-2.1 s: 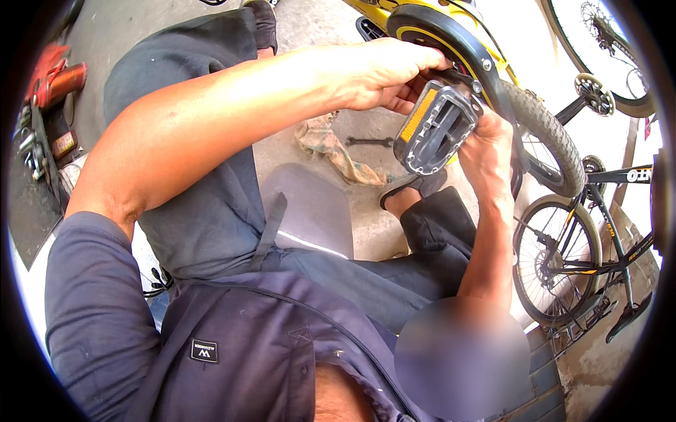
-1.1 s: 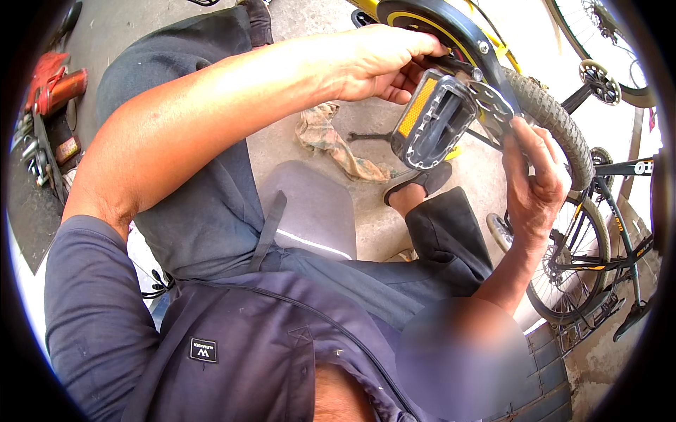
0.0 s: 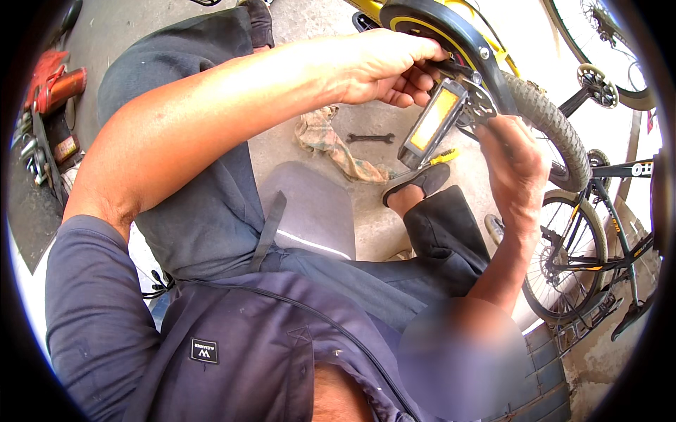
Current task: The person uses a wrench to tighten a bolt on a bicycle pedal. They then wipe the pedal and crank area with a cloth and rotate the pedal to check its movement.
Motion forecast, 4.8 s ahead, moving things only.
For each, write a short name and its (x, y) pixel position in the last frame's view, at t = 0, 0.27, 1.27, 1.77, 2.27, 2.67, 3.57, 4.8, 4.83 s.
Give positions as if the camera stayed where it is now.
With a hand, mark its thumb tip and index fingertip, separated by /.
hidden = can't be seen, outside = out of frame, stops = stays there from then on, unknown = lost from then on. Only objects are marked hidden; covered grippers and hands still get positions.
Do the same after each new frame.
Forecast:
flat silver pedal wrench: (486, 116) (479, 106) (469, 107) (490, 119) (520, 133) (518, 134) (522, 136) stops
black pedal with yellow reflectors: (433, 122) (437, 124) (436, 123) (438, 126) (439, 127) (442, 132) stops
right hand: (487, 135)/(488, 120) (464, 123)/(464, 109) (452, 122)/(457, 118) (490, 138)/(496, 131) (531, 162)/(539, 145) (530, 161)/(539, 142) (533, 155)/(544, 140) (536, 143)/(544, 130) (536, 144)/(544, 131)

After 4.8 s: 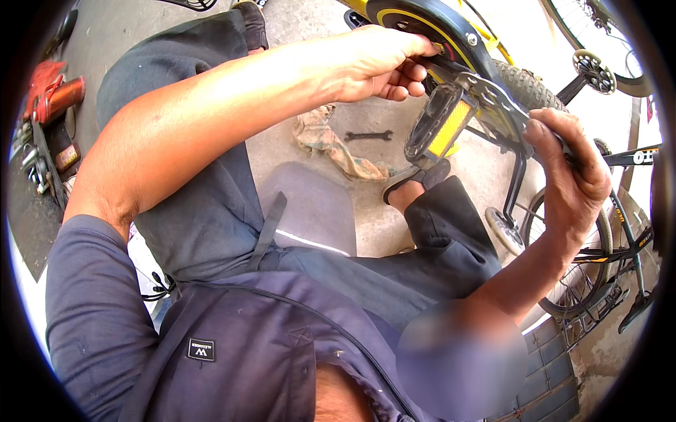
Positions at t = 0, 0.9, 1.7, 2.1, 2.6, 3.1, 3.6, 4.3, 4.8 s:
flat silver pedal wrench: (520, 120) (494, 114) (469, 86) (469, 87) (477, 100) (504, 116) (494, 112) (492, 106) (491, 106)
black pedal with yellow reflectors: (440, 126) (439, 123) (427, 112) (424, 111) (430, 114) stops
right hand: (532, 131)/(539, 117) (491, 124)/(492, 107) (430, 97)/(420, 89) (431, 99)/(425, 93) (460, 111)/(461, 106) (499, 132)/(505, 114) (492, 126)/(494, 105) (496, 122)/(499, 103) (494, 121)/(497, 101)

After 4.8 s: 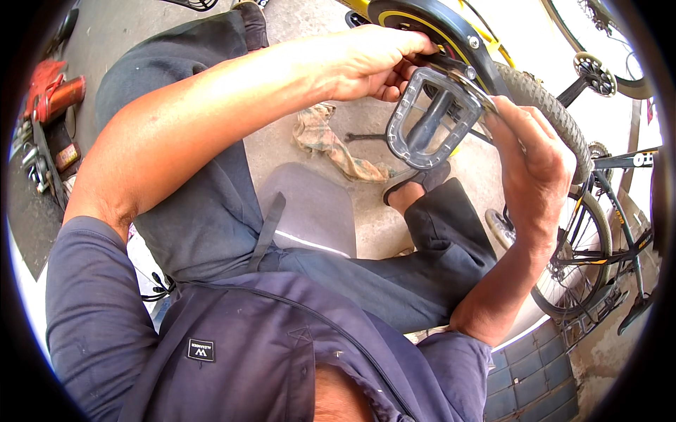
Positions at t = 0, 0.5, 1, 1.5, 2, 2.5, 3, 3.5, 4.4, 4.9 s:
flat silver pedal wrench: (492, 109) (489, 107) (477, 97) (458, 83) (458, 86) (464, 90) (483, 92) (496, 112) (490, 108) (493, 104)
black pedal with yellow reflectors: (434, 117) (433, 117) (426, 113) (414, 107) (410, 102) (418, 110) (422, 113) stops
black bicycle crank arm: (445, 62) (444, 61) (440, 58) (434, 54) (430, 50) (438, 56) (441, 57) stops
right hand: (495, 123)/(499, 104) (484, 120)/(486, 99) (463, 109)/(463, 89) (438, 93)/(429, 76) (441, 98)/(442, 87) (439, 103)/(437, 91) (471, 108)/(472, 101) (493, 131)/(497, 113) (497, 126)/(497, 107) (500, 119)/(501, 102)

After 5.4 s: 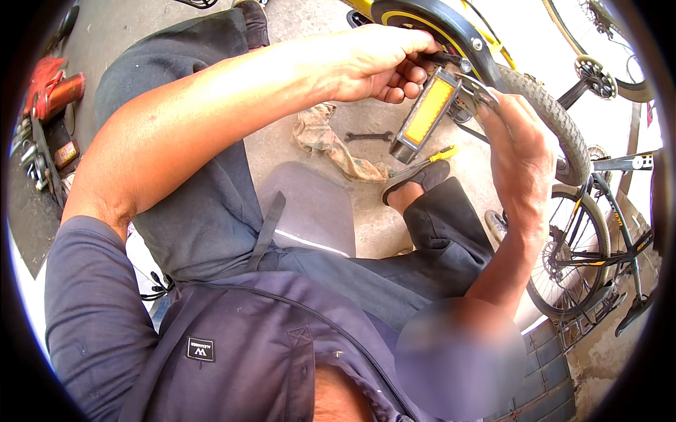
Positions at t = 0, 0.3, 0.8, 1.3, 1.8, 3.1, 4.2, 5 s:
flat silver pedal wrench: (486, 98) (480, 92) (480, 91) (498, 107) (504, 114) (497, 112) (483, 100) (461, 88)
black pedal with yellow reflectors: (426, 115) (422, 112) (416, 107) (429, 117) (443, 126) (445, 128) (444, 124) (412, 103)
black bicycle crank arm: (444, 58) (440, 54) (437, 53) (442, 58) (448, 68) (451, 72) (452, 68) (432, 52)
right hand: (490, 115)/(490, 98) (474, 103)/(475, 90) (478, 112)/(482, 97) (500, 126)/(506, 108) (508, 128)/(511, 110) (515, 134)/(511, 110) (480, 118)/(480, 97) (450, 95)/(448, 75)

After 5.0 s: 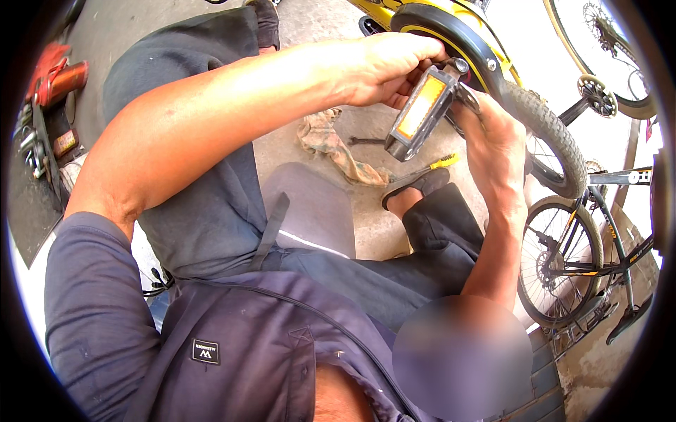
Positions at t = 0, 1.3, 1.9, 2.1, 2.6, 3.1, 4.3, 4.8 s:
flat silver pedal wrench: (470, 101) (506, 127) (507, 128) (503, 125) (501, 125) (500, 125) (491, 114) (494, 116)
black pedal with yellow reflectors: (421, 113) (452, 137) (453, 138) (452, 137) (452, 136) (451, 137) (438, 127) (440, 125)
black bicycle crank arm: (444, 64) (459, 82) (461, 85) (461, 83) (461, 82) (461, 82) (455, 76) (457, 74)
left hand: (445, 54)/(450, 69) (455, 64)/(451, 81) (456, 64)/(453, 80) (457, 63)/(452, 81) (455, 65)/(448, 81) (457, 66)/(449, 82) (472, 155)/(451, 97) (464, 152)/(449, 102)
right hand: (459, 108)/(458, 89) (512, 141)/(517, 126) (514, 145)/(518, 127) (507, 141)/(511, 126) (501, 137)/(504, 123) (498, 135)/(501, 120) (490, 132)/(500, 125) (493, 132)/(502, 126)

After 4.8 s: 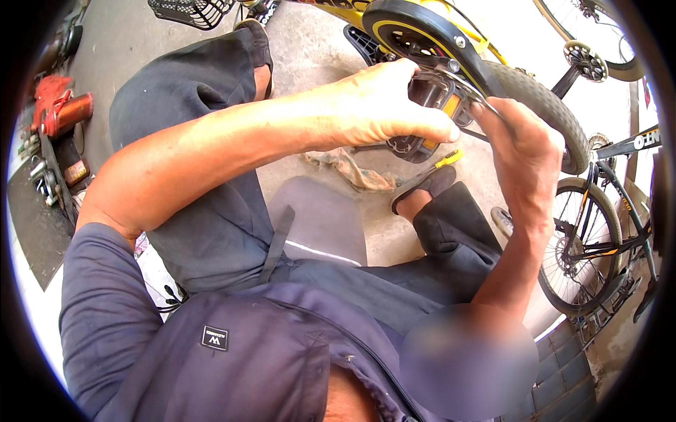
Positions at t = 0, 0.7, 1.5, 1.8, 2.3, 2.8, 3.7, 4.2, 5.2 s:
flat silver pedal wrench: (481, 99) (466, 87) (449, 83) (441, 80) (443, 76) (444, 78) (454, 83) (457, 93) (493, 115)
black pedal with yellow reflectors: (427, 116) (399, 106) (400, 106) (399, 107) (407, 108) (411, 108) (418, 114) (427, 120) (434, 123)
black bicycle crank arm: (435, 63) (415, 53) (413, 52) (413, 53) (421, 55) (424, 58) (433, 63) (443, 66) (451, 75)
left hand: (452, 138)/(435, 94) (416, 131)/(404, 74) (395, 47)/(415, 44) (397, 50)/(422, 48) (402, 55)/(426, 50) (408, 61)/(429, 55) (407, 60)/(437, 56) (418, 76)/(449, 64) (448, 125)/(439, 105)
right hand: (481, 115)/(491, 108) (472, 105)/(482, 97) (438, 91)/(448, 94) (425, 87)/(430, 86) (432, 92)/(434, 87) (439, 99)/(425, 68) (432, 96)/(426, 83) (425, 106)/(427, 111) (495, 136)/(496, 121)

